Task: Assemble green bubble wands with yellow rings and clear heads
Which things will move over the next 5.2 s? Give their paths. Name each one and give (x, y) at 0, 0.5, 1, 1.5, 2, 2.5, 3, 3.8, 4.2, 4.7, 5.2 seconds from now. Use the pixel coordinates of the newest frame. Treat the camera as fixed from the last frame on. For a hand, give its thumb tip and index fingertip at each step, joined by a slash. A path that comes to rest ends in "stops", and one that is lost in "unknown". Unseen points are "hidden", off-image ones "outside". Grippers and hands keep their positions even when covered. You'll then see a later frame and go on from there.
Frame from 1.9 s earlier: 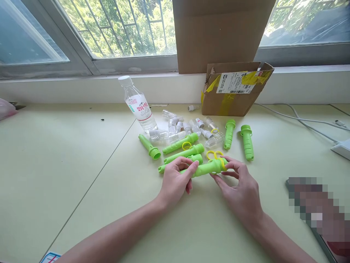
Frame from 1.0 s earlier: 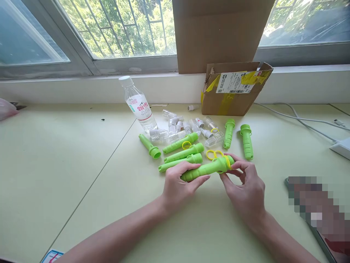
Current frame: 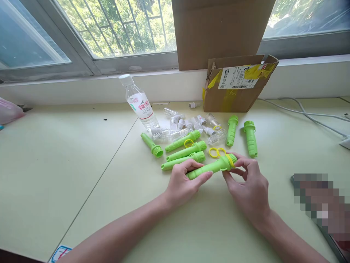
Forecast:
yellow ring: (230, 161) (229, 161) (226, 162) (224, 160) (226, 161) (225, 160) (225, 162) stops
left hand: (212, 174)/(205, 173) (208, 176)/(209, 171) (210, 172)/(204, 168) (206, 164)/(201, 165) (208, 167)/(202, 167) (210, 172)/(204, 166) (210, 170)/(206, 169) (213, 175)/(205, 171) (212, 172)/(207, 176) (210, 169)/(207, 181) (210, 170)/(205, 184)
right hand: (224, 169)/(234, 168) (222, 168)/(233, 167) (218, 169)/(230, 167) (221, 168)/(228, 166) (222, 169)/(228, 166) (223, 169)/(228, 166) (222, 169)/(228, 167) (226, 169)/(228, 170) stops

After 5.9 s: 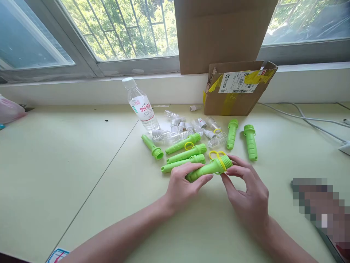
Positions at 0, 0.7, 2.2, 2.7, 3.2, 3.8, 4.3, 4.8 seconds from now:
left hand: (212, 176)/(207, 171) (210, 172)/(209, 183) (204, 168)/(198, 165) (210, 175)/(200, 166) (211, 175)/(203, 172) (211, 173)/(203, 174) (205, 167)/(198, 170) (210, 173)/(198, 176)
right hand: (226, 174)/(227, 173) (225, 174)/(228, 175) (221, 172)/(225, 169) (222, 172)/(228, 172) (223, 172)/(228, 171) (224, 173)/(229, 170) (222, 171)/(227, 177) (224, 172)/(227, 164)

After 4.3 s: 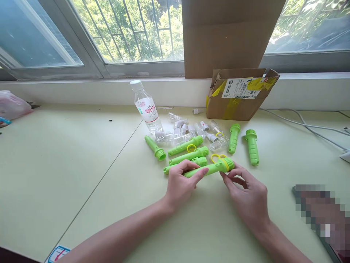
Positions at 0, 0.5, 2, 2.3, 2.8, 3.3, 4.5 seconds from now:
green wand tube: (211, 169) (212, 169) (215, 172) (215, 173) (216, 178) (223, 192) (211, 173)
yellow ring: (226, 165) (226, 163) (227, 166) (228, 168) (231, 172) (239, 189) (223, 165)
small clear vial with white cap: (212, 138) (212, 138) (212, 138) (212, 138) (212, 138) (212, 138) (206, 133)
left hand: (208, 170)/(200, 172) (212, 175)/(200, 178) (211, 172)/(202, 178) (213, 177)/(202, 181) (216, 183)/(205, 186) (225, 204)/(217, 194) (210, 182)/(205, 179)
right hand: (224, 174)/(229, 180) (227, 175)/(230, 167) (232, 168)/(237, 169) (233, 167)/(230, 160) (233, 166)/(230, 165) (239, 172)/(242, 188) (207, 135)/(204, 131)

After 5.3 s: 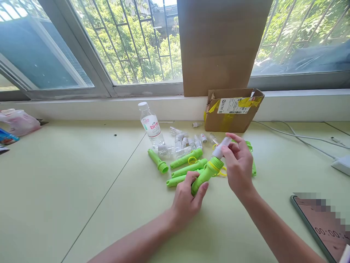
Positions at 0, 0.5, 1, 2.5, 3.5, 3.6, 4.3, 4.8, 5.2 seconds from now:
green wand tube: (206, 175) (203, 174) (202, 179) (202, 177) (203, 179) (203, 177) (204, 181) (202, 179) (207, 186)
yellow ring: (213, 167) (209, 166) (205, 173) (206, 171) (207, 172) (206, 171) (211, 175) (208, 172) (213, 180)
small clear vial with white cap: (221, 148) (218, 150) (214, 155) (214, 155) (215, 157) (215, 155) (220, 163) (217, 158) (223, 167)
clear plastic wand head: hidden hidden hidden (224, 149) (215, 157) (214, 156) (219, 164) (217, 159) (222, 168)
left hand: (206, 184)/(201, 183) (203, 183)/(202, 181) (209, 185)/(202, 190) (208, 185)/(202, 190) (205, 179)/(204, 189) (204, 178)/(204, 189) (211, 186)/(201, 190) (210, 184)/(203, 188) (213, 187)/(213, 198)
right hand: (224, 146)/(226, 136) (216, 154)/(219, 140) (205, 157)/(205, 150) (217, 153)/(220, 139) (220, 146)/(213, 142) (221, 145)/(212, 141) (215, 148)/(218, 155) (223, 143)/(211, 145) (221, 145)/(223, 158)

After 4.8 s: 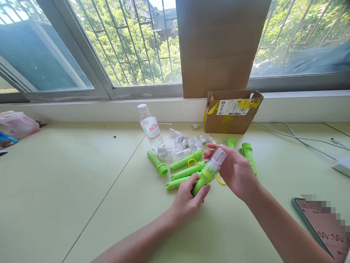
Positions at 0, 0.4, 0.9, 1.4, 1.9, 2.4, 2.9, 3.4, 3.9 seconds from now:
green wand tube: (202, 181) (207, 189) (207, 200) (210, 195) (212, 209) (207, 199) (208, 193) (210, 206) (205, 189)
yellow ring: (208, 174) (213, 182) (215, 189) (215, 189) (217, 203) (213, 193) (215, 186) (217, 196) (214, 182)
small clear vial with white cap: (217, 159) (223, 169) hidden hidden hidden hidden hidden hidden hidden
clear plastic wand head: (217, 161) (222, 170) (225, 176) (224, 177) (224, 189) (226, 183) (227, 176) (227, 184) (227, 174)
left hand: (210, 186)/(203, 190) (214, 190)/(213, 201) (218, 200)/(216, 207) (220, 198)/(213, 213) (223, 228)/(208, 237) (219, 215)/(207, 225) (211, 199)/(203, 205) (223, 228)/(203, 225) (205, 196)/(198, 200)
right hand: (223, 144)/(211, 147) (221, 147)/(223, 160) (221, 151)/(236, 171) (218, 153)/(233, 172) (219, 164)/(240, 182) (220, 157)/(236, 178) (222, 151)/(233, 169) (224, 157)/(240, 176) (224, 152)/(235, 170)

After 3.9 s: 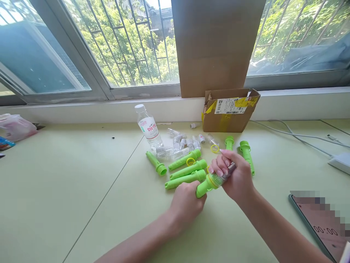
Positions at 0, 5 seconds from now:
clear plastic wand head: (224, 173) (235, 193)
right hand: (221, 151)/(232, 169) (207, 195)/(241, 227)

